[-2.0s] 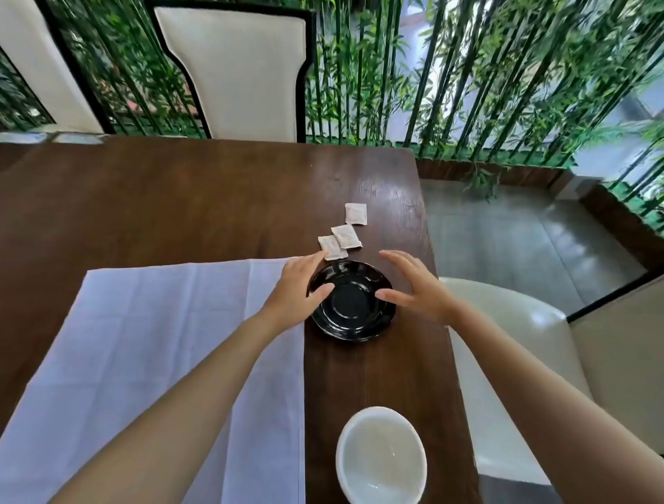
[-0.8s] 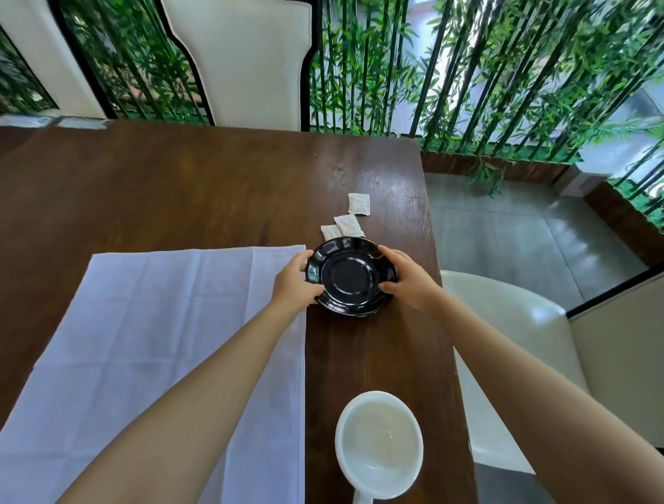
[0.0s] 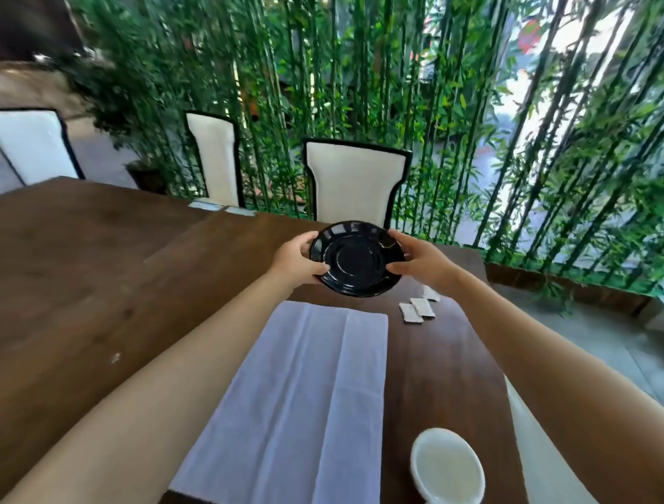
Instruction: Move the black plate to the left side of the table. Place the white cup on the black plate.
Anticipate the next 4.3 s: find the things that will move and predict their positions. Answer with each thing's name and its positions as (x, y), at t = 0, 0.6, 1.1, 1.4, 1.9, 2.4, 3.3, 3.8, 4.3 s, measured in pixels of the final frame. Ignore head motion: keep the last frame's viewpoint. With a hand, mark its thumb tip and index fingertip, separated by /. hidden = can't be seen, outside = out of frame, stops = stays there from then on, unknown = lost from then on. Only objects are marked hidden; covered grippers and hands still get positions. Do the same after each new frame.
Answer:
black plate: (357, 259) (147, 303) (32, 494) outside outside outside outside stops
left hand: (329, 268)/(319, 233) (118, 324)/(96, 287) outside outside outside outside outside/(96, 493) (283, 441)/(287, 415) (397, 474)/(395, 417)
right hand: (391, 271)/(382, 234) (206, 296)/(187, 263) (114, 432)/(86, 434) (142, 484)/(120, 486) outside outside (216, 480)/(209, 473) (353, 446)/(346, 430) (476, 491)/(481, 431)

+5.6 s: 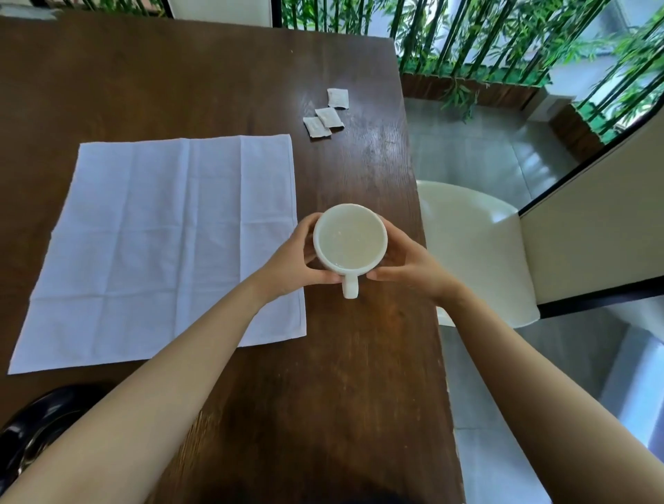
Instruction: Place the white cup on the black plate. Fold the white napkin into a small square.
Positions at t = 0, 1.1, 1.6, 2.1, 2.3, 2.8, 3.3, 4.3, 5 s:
white cup: (351, 240) (22, 372) outside (11, 477) (17, 475) (30, 465) (31, 463) (21, 471) (21, 471)
white cloth napkin: (171, 239) (171, 239) (171, 239) (171, 239) (171, 239) (171, 239) (171, 239) (171, 239) (173, 255)
left hand: (345, 276)/(333, 215) (76, 402)/outside (55, 476)/outside (67, 497)/outside (73, 489)/outside (78, 486)/outside (80, 487)/outside (80, 343)/(42, 309) (236, 322)/(242, 327)
right hand: (365, 276)/(363, 221) (76, 415)/(39, 340) (61, 467)/(70, 480) (71, 489)/(78, 502) (78, 479)/(77, 495) (92, 468)/(89, 485) (88, 467)/(92, 477) (252, 328)/(252, 296) (248, 325)/(253, 318)

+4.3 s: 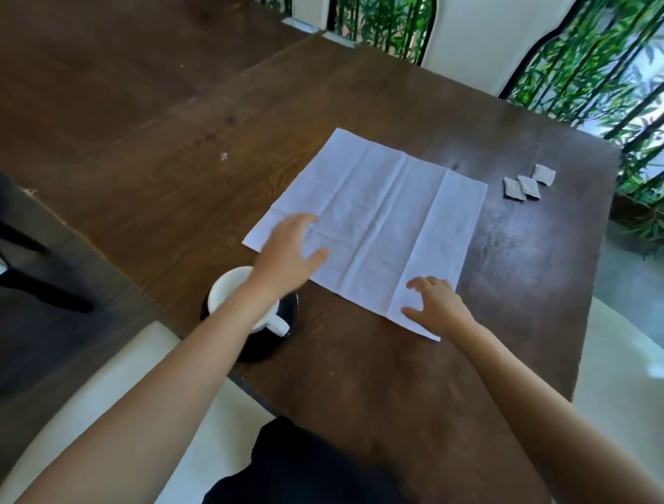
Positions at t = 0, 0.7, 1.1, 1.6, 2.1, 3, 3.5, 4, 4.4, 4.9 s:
white cloth napkin: (373, 223) (368, 225) (366, 226) (376, 233) (430, 288) (421, 403) (427, 384) (417, 353) (407, 347) (407, 348)
left hand: (327, 243)/(316, 212) (402, 294)/(399, 302) (394, 283)/(391, 305) (395, 299)/(383, 323) (401, 370)/(395, 383) (321, 495)/(336, 487) (328, 370)/(319, 381) (330, 286)/(324, 284) (312, 287)/(310, 277) (314, 277)/(321, 269)
right hand: (402, 308)/(410, 285) (413, 300)/(414, 299) (462, 275)/(451, 259) (485, 263)/(477, 264) (526, 384)/(520, 380) outside outside/(626, 500) (584, 379)/(577, 375) (561, 326)/(543, 313) (557, 334)/(535, 320)

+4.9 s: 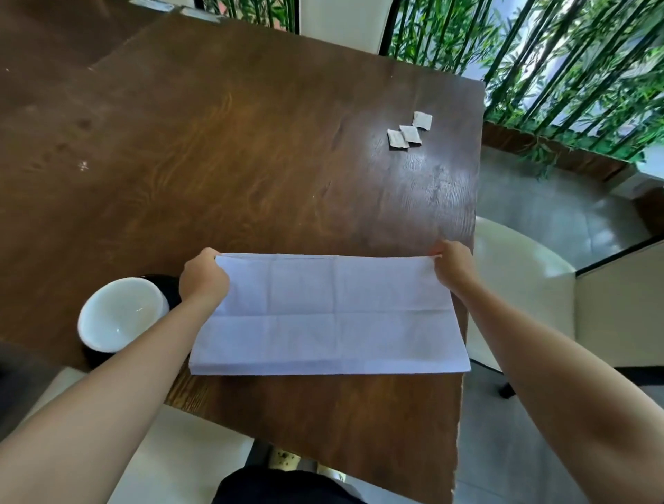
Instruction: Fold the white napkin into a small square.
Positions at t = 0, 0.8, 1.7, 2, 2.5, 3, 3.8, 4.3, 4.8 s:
white cloth napkin: (332, 314) (337, 310) (339, 302) (341, 299) (342, 293) (350, 274) (347, 296) stops
left hand: (209, 271)/(217, 262) (231, 249)/(233, 250) (245, 242)/(244, 230) (242, 235)/(239, 231) (245, 223)/(244, 225) (249, 210)/(247, 213) (219, 286)/(220, 289) (226, 298)/(223, 303) (225, 304)/(223, 311)
right hand: (447, 262)/(430, 255) (457, 265)/(453, 258) (444, 256)/(444, 252) (446, 256)/(447, 249) (450, 252)/(449, 248) (467, 238)/(465, 232) (471, 316)/(468, 314) (466, 333)/(466, 330) (467, 331)/(467, 331)

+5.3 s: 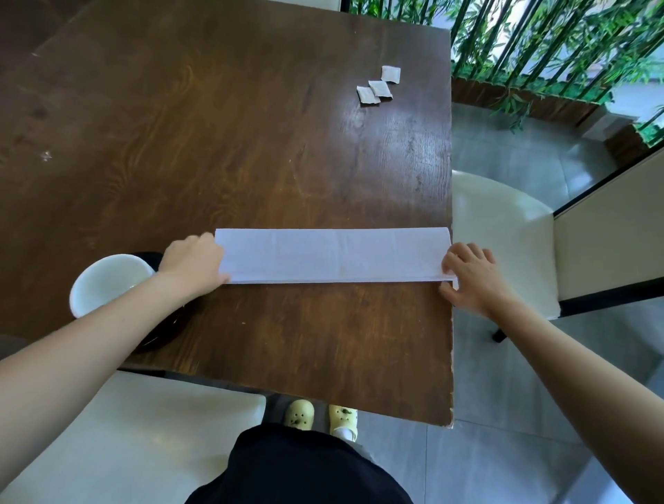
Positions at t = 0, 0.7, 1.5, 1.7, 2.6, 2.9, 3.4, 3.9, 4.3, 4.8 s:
white cloth napkin: (334, 256) (328, 260) (337, 256) (340, 257) (311, 266) (301, 246) (313, 220) (301, 220) (300, 224) (301, 219)
left hand: (227, 266)/(213, 258) (277, 250)/(256, 225) (273, 241)/(254, 212) (286, 228)/(275, 197) (325, 317)/(341, 295) (322, 313)/(323, 288) (272, 193)/(273, 178) (253, 180)/(258, 174) (251, 183)/(257, 178) (257, 173)/(262, 170)
right hand: (446, 281)/(451, 272) (326, 251)/(337, 225) (444, 246)/(442, 238) (453, 271)/(454, 267) (368, 340)/(356, 331) (339, 270)/(346, 272) (325, 164)/(331, 170) (299, 163)/(297, 162) (296, 170)/(293, 172) (304, 164)/(300, 167)

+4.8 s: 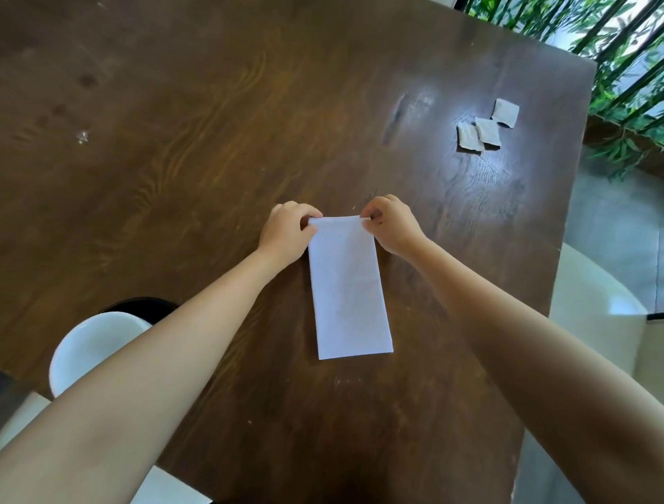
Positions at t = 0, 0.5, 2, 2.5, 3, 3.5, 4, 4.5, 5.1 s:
white cloth napkin: (349, 287) (350, 288) (360, 295) (354, 320) (349, 315) (356, 326) (371, 308) (352, 297) (350, 291)
left hand: (311, 220)/(318, 214) (319, 223)/(323, 215) (329, 346)/(334, 343) (345, 360)/(343, 340) (373, 320)/(366, 272) (343, 381)/(352, 343) (358, 241)/(357, 230) (324, 270)/(330, 264) (318, 338)/(318, 310)
right hand: (370, 218)/(364, 219) (371, 220)/(361, 215) (402, 346)/(396, 343) (398, 369)/(389, 370) (394, 374)/(388, 378) (400, 356)/(396, 348) (429, 236)/(419, 224) (396, 273)/(388, 267) (380, 340)/(376, 318)

